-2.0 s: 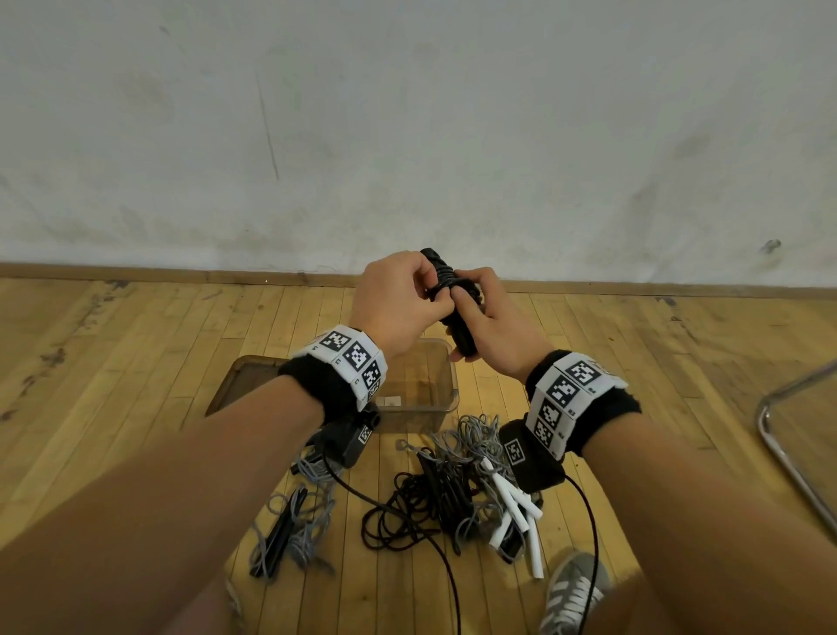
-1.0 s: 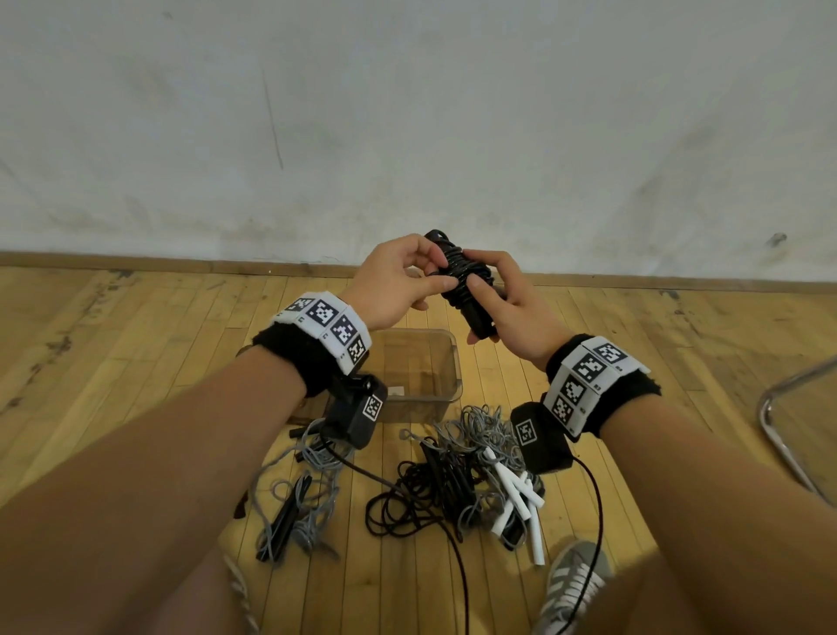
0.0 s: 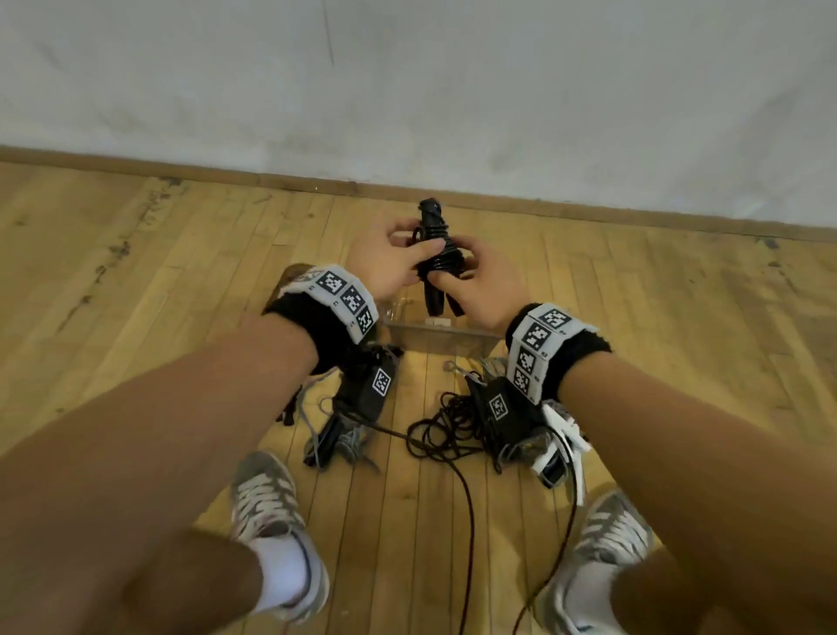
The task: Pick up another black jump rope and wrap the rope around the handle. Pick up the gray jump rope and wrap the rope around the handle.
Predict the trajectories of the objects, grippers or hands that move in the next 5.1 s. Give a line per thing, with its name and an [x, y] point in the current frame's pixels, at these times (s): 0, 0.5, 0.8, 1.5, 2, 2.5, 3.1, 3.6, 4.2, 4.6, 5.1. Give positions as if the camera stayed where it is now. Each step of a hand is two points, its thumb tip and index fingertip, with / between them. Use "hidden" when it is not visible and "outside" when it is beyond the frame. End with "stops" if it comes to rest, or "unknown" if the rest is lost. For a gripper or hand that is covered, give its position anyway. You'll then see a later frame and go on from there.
black jump rope: [438, 257] [412, 380] [410, 395] [420, 404] stops
gray jump rope with black handles: [332, 439] [339, 427] [341, 422] [345, 414] [344, 414] [422, 325] [580, 179] [589, 129] [597, 152] [565, 235] [662, 108]
left hand: [441, 241]/[426, 227] [402, 375]/[399, 365] [389, 392]/[388, 389] [343, 420]/[337, 411] [366, 410]/[343, 414] [438, 298]/[422, 297] [553, 155]/[511, 174] [493, 111]/[529, 140] [526, 199]/[517, 210] [536, 195]/[529, 216] [546, 168]/[568, 182]
right hand: [429, 270]/[447, 238] [401, 389]/[423, 382] [416, 404]/[425, 402] [362, 426]/[363, 421] [370, 406]/[374, 414] [434, 308]/[444, 298] [516, 207]/[527, 194] [539, 174]/[532, 168] [551, 201]/[545, 179] [538, 264]/[528, 261] [587, 167]/[571, 172]

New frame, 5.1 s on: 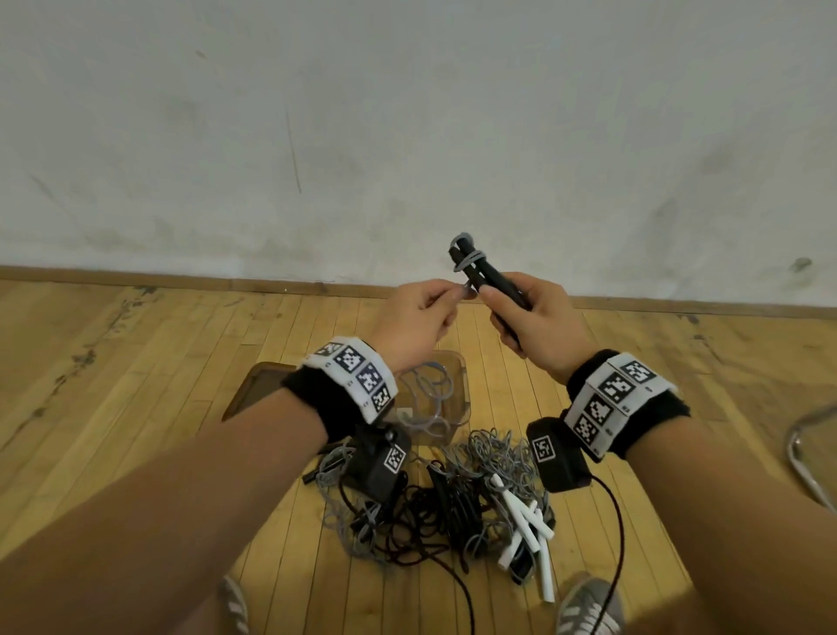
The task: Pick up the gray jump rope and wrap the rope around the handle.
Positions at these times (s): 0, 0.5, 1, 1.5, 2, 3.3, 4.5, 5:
gray jump rope with black handles: [488, 276] [492, 300] [457, 335] [475, 272] [485, 283] [490, 266] [451, 287] [457, 286]
left hand: [456, 289]/[474, 299] [467, 305]/[465, 331] [437, 289]/[439, 302] [447, 281]/[443, 316] [456, 289]/[461, 314] [453, 296]/[466, 291] [458, 265]/[457, 301] [442, 253]/[446, 282]
right hand: [484, 289]/[474, 292] [492, 308]/[491, 308] [456, 351]/[446, 338] [471, 284]/[477, 271] [478, 292]/[477, 276] [480, 278]/[488, 248] [465, 306]/[456, 271] [454, 310]/[456, 267]

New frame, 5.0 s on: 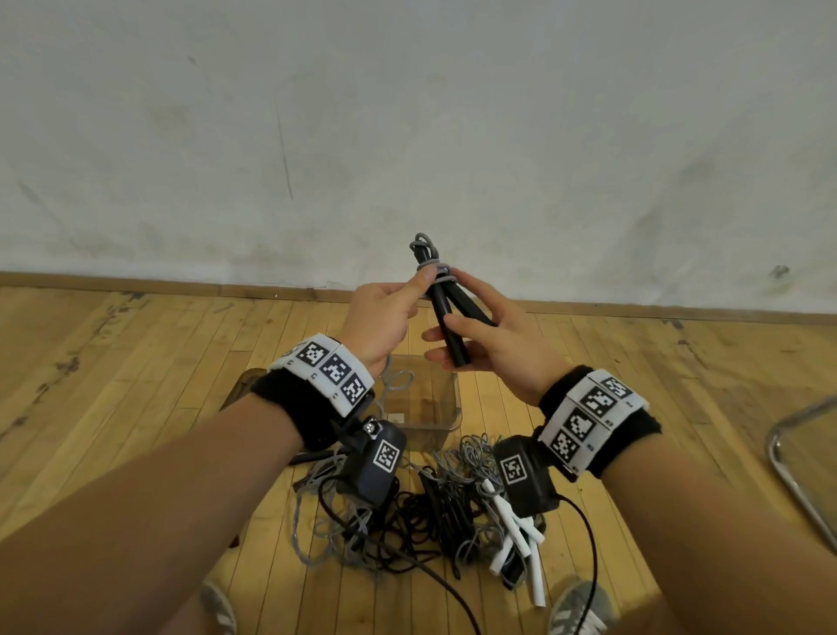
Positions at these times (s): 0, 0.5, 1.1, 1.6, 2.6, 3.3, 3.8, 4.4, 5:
gray jump rope with black handles: [449, 293] [466, 283] [465, 281] [471, 276] [444, 276] [450, 286] [460, 279] [434, 291] [447, 285]
left hand: [434, 261]/[438, 290] [428, 300]/[442, 302] [447, 290]/[458, 298] [443, 301]/[456, 297] [434, 270]/[443, 285] [440, 273]/[447, 294] [429, 282]/[441, 297] [433, 271]/[437, 304] [433, 272]/[444, 291]
right hand: [445, 318]/[447, 275] [474, 304]/[474, 264] [485, 297]/[475, 265] [465, 303]/[480, 268] [467, 289]/[459, 267] [447, 315]/[466, 264] [466, 310]/[467, 264] [458, 308]/[443, 275] [455, 309]/[453, 280]

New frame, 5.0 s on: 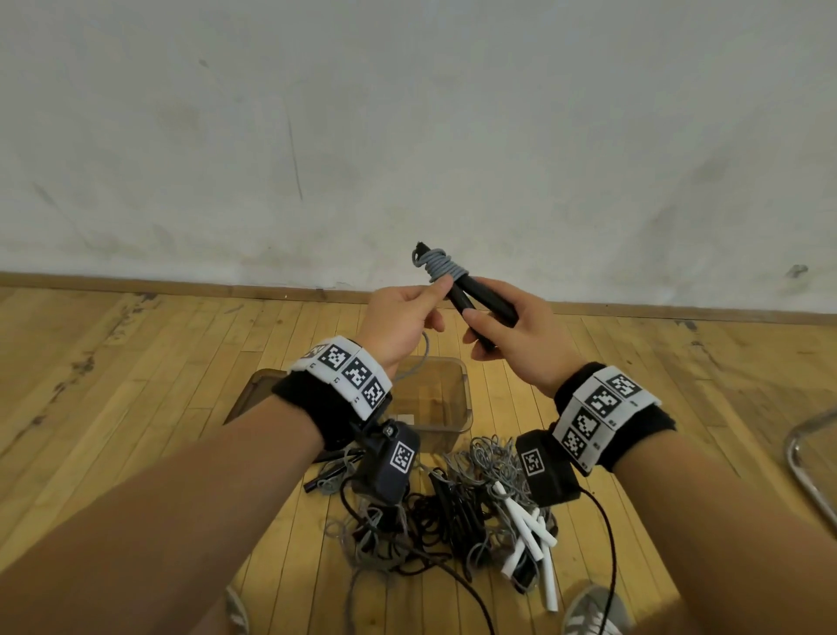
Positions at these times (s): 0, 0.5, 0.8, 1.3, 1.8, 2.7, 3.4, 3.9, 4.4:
gray jump rope with black handles: [460, 287] [478, 280] [478, 274] [471, 276] [446, 280] [475, 278] [444, 282] [458, 291] [474, 276]
left hand: [446, 273]/[457, 293] [448, 287]/[460, 308] [466, 297]/[467, 299] [445, 295]/[462, 306] [450, 263]/[458, 304] [440, 289]/[453, 312] [444, 268]/[448, 303] [454, 279]/[456, 306] [449, 296]/[460, 306]
right hand: [468, 310]/[466, 281] [487, 303]/[494, 263] [492, 300]/[495, 252] [492, 304]/[494, 256] [457, 315]/[464, 257] [479, 306]/[498, 262] [471, 311]/[462, 270] [453, 329]/[453, 311] [477, 311]/[503, 259]

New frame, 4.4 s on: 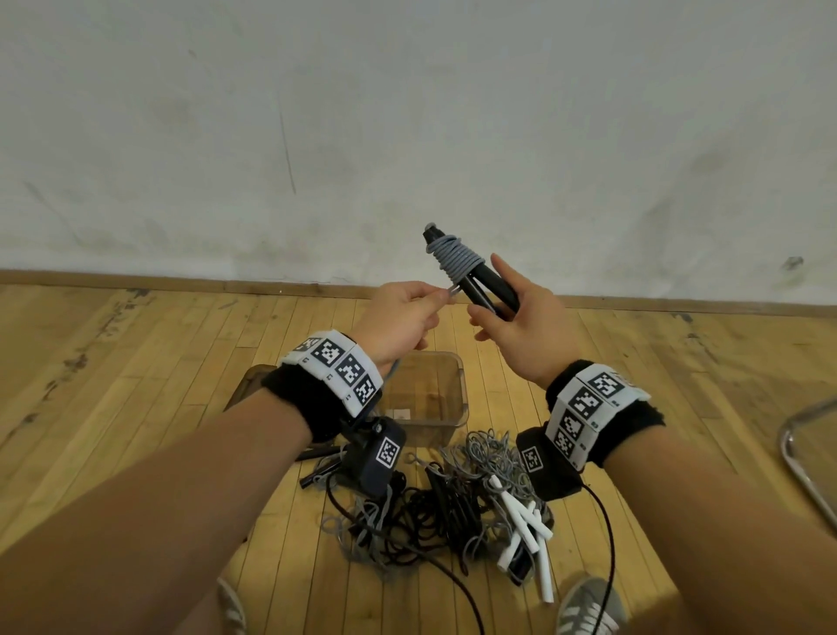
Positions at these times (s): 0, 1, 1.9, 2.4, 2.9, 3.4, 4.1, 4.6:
gray jump rope with black handles: [468, 270] [446, 276] [488, 268] [467, 265] [453, 267] [461, 261] [445, 275] [461, 279]
left hand: [443, 290]/[455, 300] [449, 265]/[441, 305] [449, 286]/[465, 299] [448, 282]/[459, 291] [454, 256]/[453, 284] [446, 268]/[452, 292] [441, 259]/[444, 289] [441, 277]/[443, 287]
right hand: [471, 305]/[498, 252] [456, 304]/[475, 265] [501, 296]/[503, 243] [482, 292]/[491, 245] [458, 309]/[470, 248] [469, 291]/[468, 257] [462, 293]/[452, 259] [463, 307]/[461, 280]

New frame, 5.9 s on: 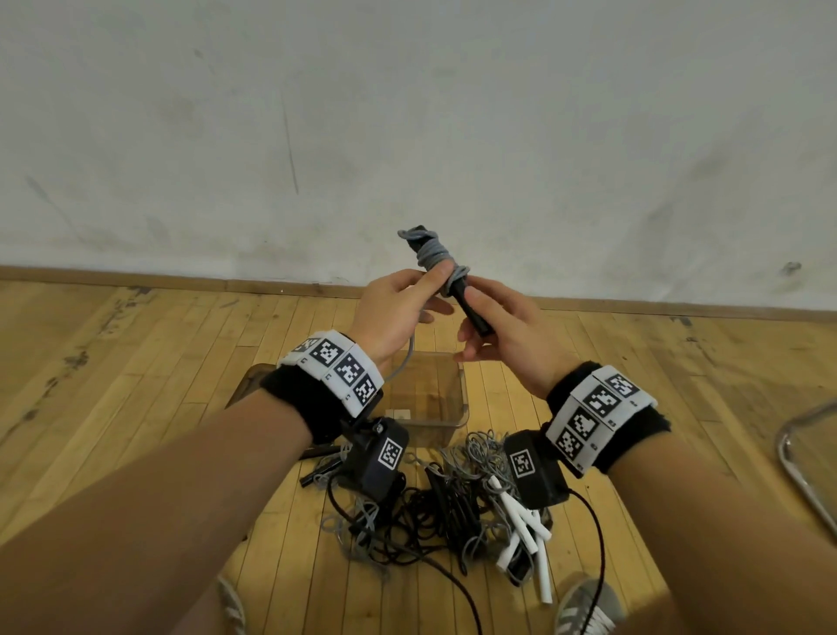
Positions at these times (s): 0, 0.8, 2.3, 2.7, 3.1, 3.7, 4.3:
gray jump rope with black handles: [450, 278] [452, 280] [464, 283] [480, 275] [456, 277] [457, 280] [455, 271]
left hand: [446, 262]/[451, 286] [450, 264]/[447, 300] [453, 277]/[453, 298] [461, 289]/[460, 273] [453, 279]/[463, 290] [452, 264]/[451, 279] [445, 266]/[443, 283]
right hand: [466, 293]/[457, 279] [457, 316]/[471, 271] [462, 310]/[458, 283] [481, 303]/[489, 261] [480, 294]/[465, 258] [453, 312]/[451, 281] [466, 305]/[468, 251]

